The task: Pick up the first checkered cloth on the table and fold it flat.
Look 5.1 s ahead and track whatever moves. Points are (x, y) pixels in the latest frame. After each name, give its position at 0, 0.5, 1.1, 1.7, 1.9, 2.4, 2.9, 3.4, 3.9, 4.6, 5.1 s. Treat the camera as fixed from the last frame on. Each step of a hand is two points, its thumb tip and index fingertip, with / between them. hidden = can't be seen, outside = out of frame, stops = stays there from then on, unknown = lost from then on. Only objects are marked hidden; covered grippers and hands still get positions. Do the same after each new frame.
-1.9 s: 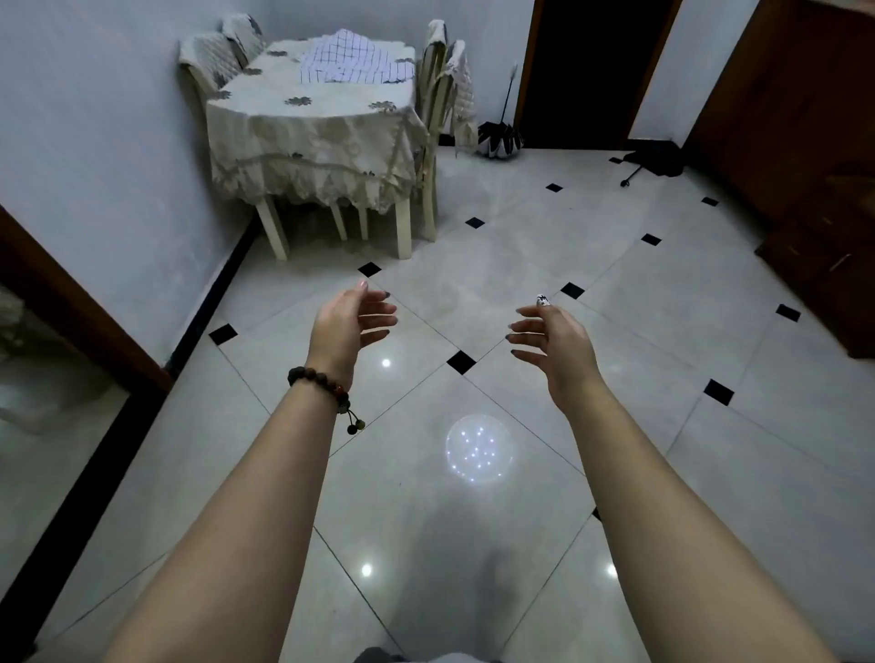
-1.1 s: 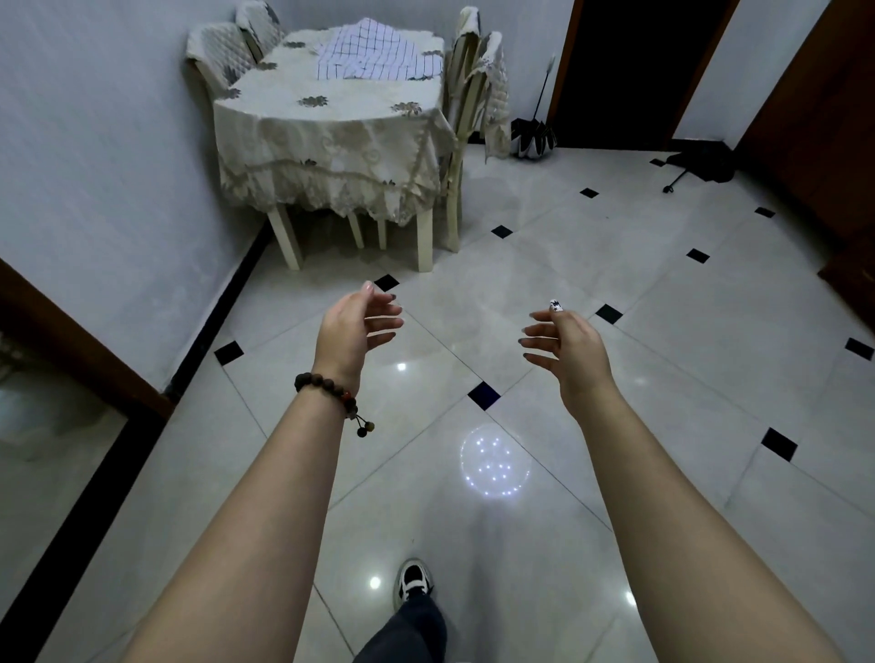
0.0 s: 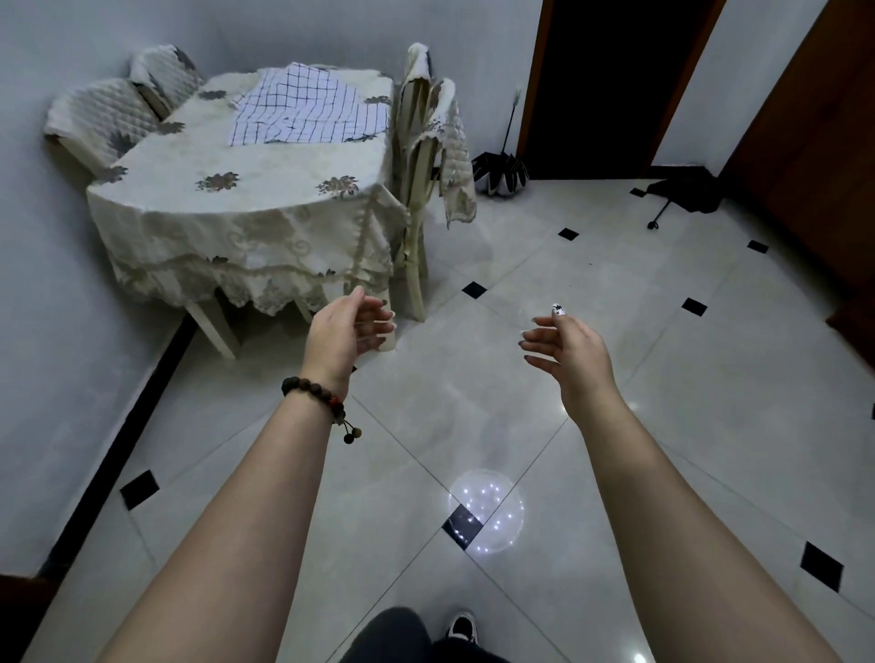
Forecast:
white cloth with black grid: (317, 126) (317, 126) (317, 126) (317, 126) (317, 126) (317, 126) (317, 126) (317, 126) (317, 126) (338, 137) (336, 124)
left hand: (364, 286)/(388, 303) (428, 194)/(444, 208) (456, 123)/(468, 132) (503, 81)/(514, 89) (500, 74)/(511, 80) (460, 52)/(470, 58) (380, 44)/(390, 49) (352, 55)/(359, 57) (336, 90)/(339, 93) (338, 123)/(336, 144) (333, 114)/(336, 115)
right hand: (555, 308)/(536, 320) (563, 217)/(549, 226) (566, 135)/(555, 143) (583, 95)/(574, 100) (576, 86)/(568, 91) (524, 62)/(518, 66) (430, 43)/(427, 45) (376, 42)/(375, 45) (357, 64)/(356, 67) (360, 100)/(359, 102) (359, 97)/(362, 97)

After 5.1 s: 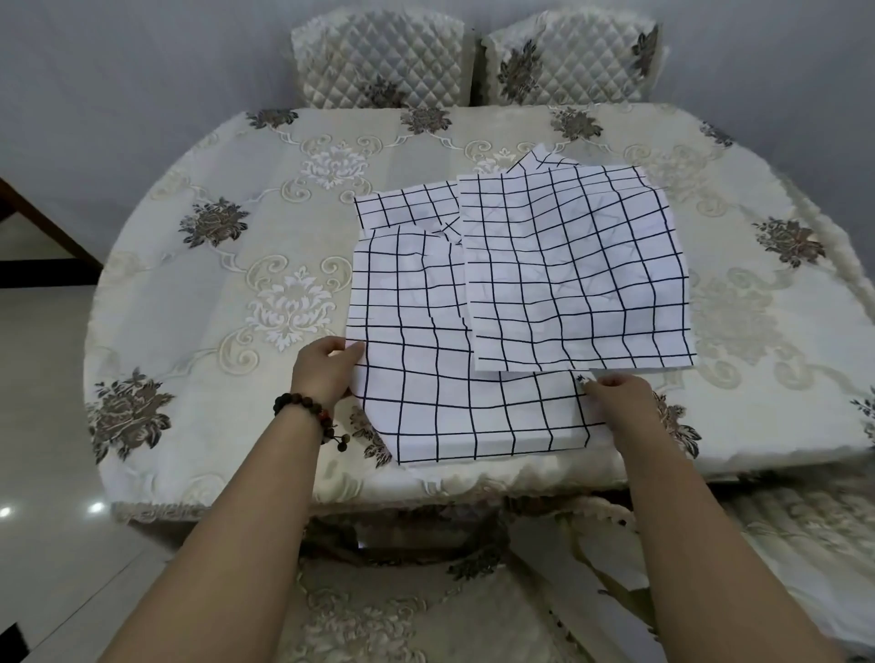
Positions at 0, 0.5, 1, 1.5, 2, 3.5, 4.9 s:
white cloth with black grid: (462, 349) (457, 316) (434, 293) (367, 234) (374, 222) (387, 271) (381, 295)
left hand: (363, 345)/(360, 353) (308, 297)/(311, 285) (131, 206)/(131, 182) outside outside (265, 234)/(275, 236) (265, 231)/(265, 229)
right hand: (583, 379)/(588, 387) (613, 306)/(599, 294) (721, 195)/(700, 169) outside (650, 36)/(657, 1) (500, 218)/(485, 237) (463, 240)/(475, 221)

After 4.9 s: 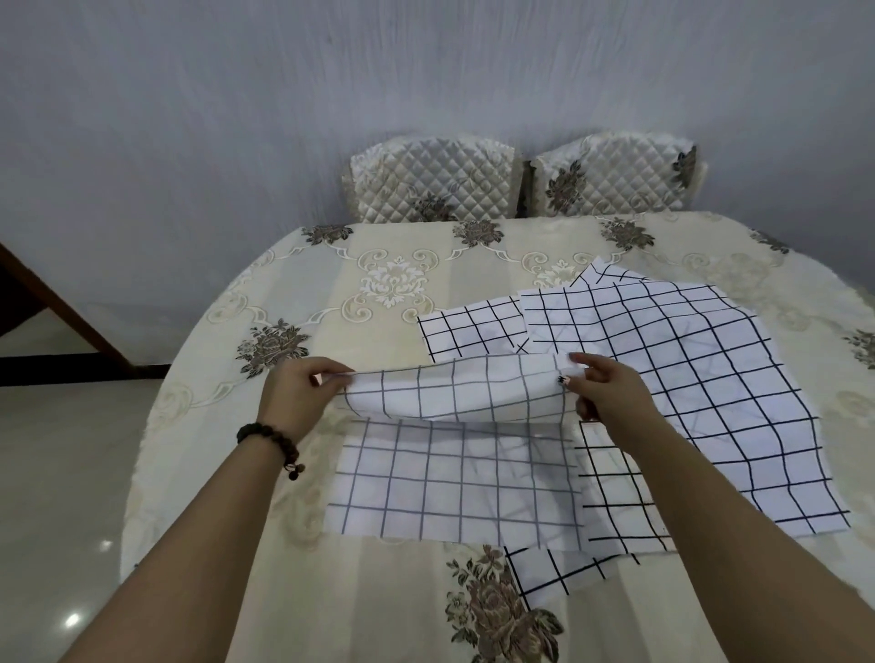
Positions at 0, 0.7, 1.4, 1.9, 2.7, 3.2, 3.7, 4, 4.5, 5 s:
white cloth with black grid: (458, 431) (460, 445) (461, 458) (461, 458) (461, 465) (461, 470) (466, 471) (464, 482) (471, 531) (476, 543)
left hand: (347, 377)/(349, 375) (336, 448)/(346, 441) (336, 517)/(347, 501) (335, 527)/(347, 511) (325, 553)/(339, 540) (314, 496)/(313, 504) (343, 504)/(330, 514) (342, 532)/(336, 540) (344, 626)/(328, 611) (341, 632)/(321, 651)
right hand: (566, 382)/(572, 358) (590, 459)/(586, 454) (582, 544)/(576, 534) (591, 554)/(580, 532) (603, 600)/(582, 571) (601, 525)/(608, 535) (587, 523)/(604, 540) (597, 552)/(606, 557) (615, 609)/(625, 596) (628, 588)/(647, 623)

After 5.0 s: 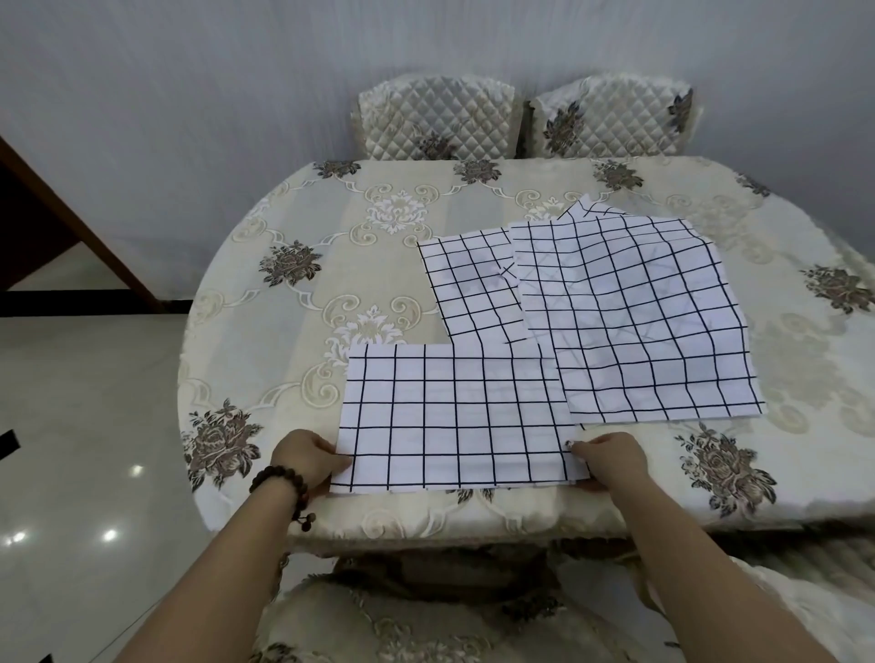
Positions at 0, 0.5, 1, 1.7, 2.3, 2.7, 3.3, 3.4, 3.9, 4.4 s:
left hand: (348, 458)/(333, 468) (421, 361)/(420, 335) (445, 370)/(441, 341) (418, 368)/(386, 336) (441, 372)/(438, 341) (434, 372)/(411, 338) (399, 369)/(363, 337) (412, 377)/(383, 342) (427, 420)/(414, 384) (396, 422)/(373, 384)
right hand: (572, 441)/(582, 462) (484, 364)/(482, 345) (451, 369)/(450, 342) (500, 368)/(523, 335) (447, 371)/(448, 341) (463, 374)/(468, 341) (521, 369)/(541, 338) (500, 377)/(517, 342) (470, 425)/(488, 387) (509, 430)/(528, 390)

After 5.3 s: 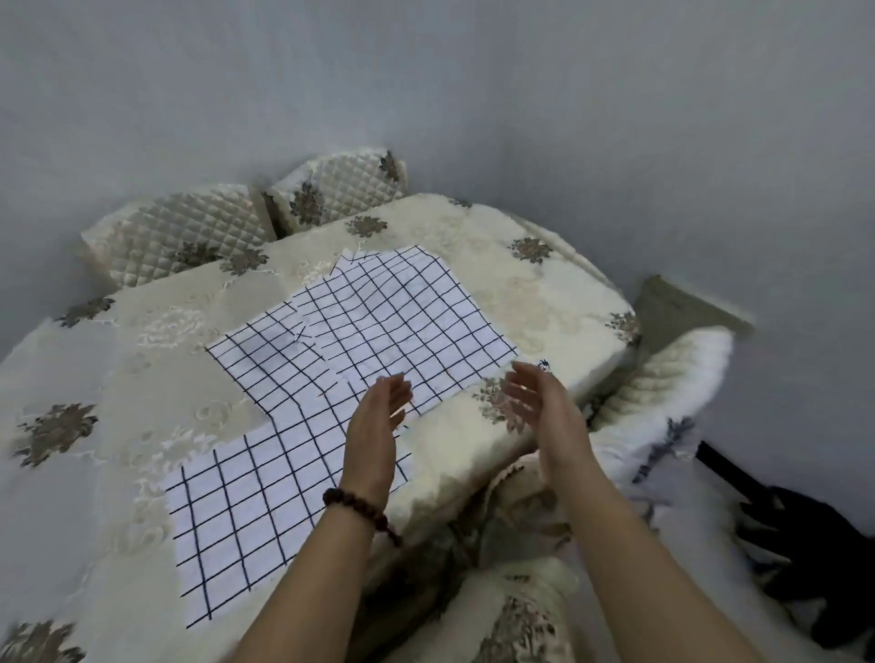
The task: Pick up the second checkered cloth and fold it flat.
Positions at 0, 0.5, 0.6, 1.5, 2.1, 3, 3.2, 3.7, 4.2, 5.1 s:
white cloth with black grid: (403, 325) (403, 325) (403, 325) (403, 325) (403, 325) (403, 325) (404, 326) (410, 315) (450, 265) (543, 202)
left hand: (383, 380)/(410, 376) (682, 349)/(707, 362) (742, 350)/(763, 362) (668, 273)/(682, 280) (479, 260)/(495, 259) (346, 344)/(326, 349) (335, 350)/(305, 352) (329, 324)/(327, 335) (352, 262)/(346, 256) (437, 189)/(427, 192)
right hand: (537, 372)/(509, 366) outside/(848, 390) outside (810, 276)/(781, 278) (577, 230)/(562, 235) (443, 276)/(444, 276) (438, 280)/(445, 288) (444, 265)/(446, 278) (475, 209)/(478, 213) (579, 151)/(585, 146)

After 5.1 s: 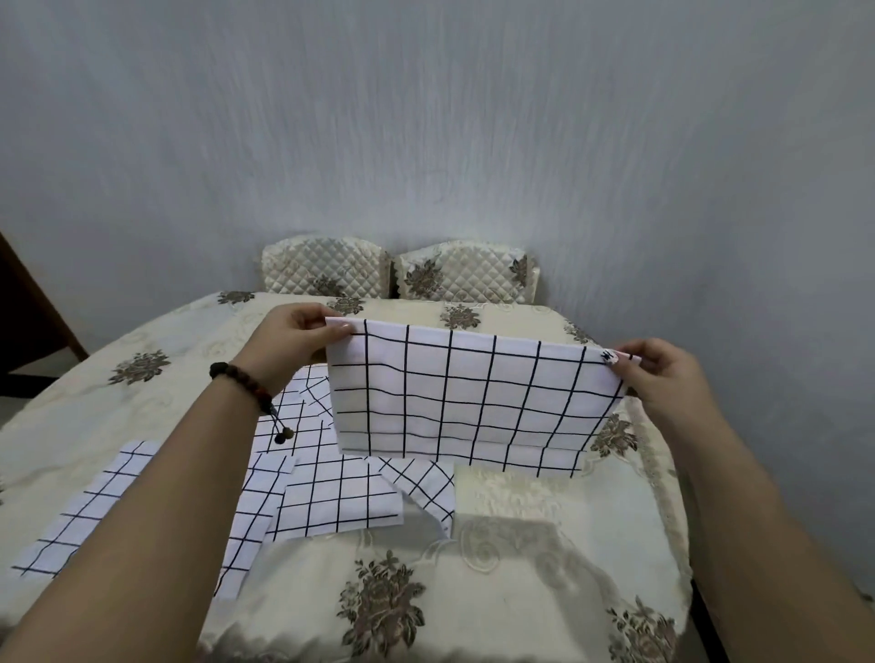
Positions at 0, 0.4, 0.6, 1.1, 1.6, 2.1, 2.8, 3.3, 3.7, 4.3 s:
white cloth with black grid: (468, 401) (481, 449) (474, 485) (464, 518) (463, 516) (461, 524) stops
left hand: (351, 327)/(351, 325) (365, 355)/(364, 356) (370, 403)/(366, 410) (383, 446)/(382, 447) (376, 428)/(371, 427) (448, 487)/(448, 458) (410, 475)/(385, 445) (442, 513)/(436, 485) (427, 509)/(413, 474) (359, 507)/(339, 493)
right hand: (607, 354)/(610, 353) (587, 364)/(589, 368) (562, 408)/(563, 413) (540, 455)/(540, 457) (547, 444)/(549, 444) (457, 492)/(458, 473) (508, 484)/(520, 454) (447, 520)/(457, 491) (472, 519)/(492, 486) (557, 514)/(575, 496)

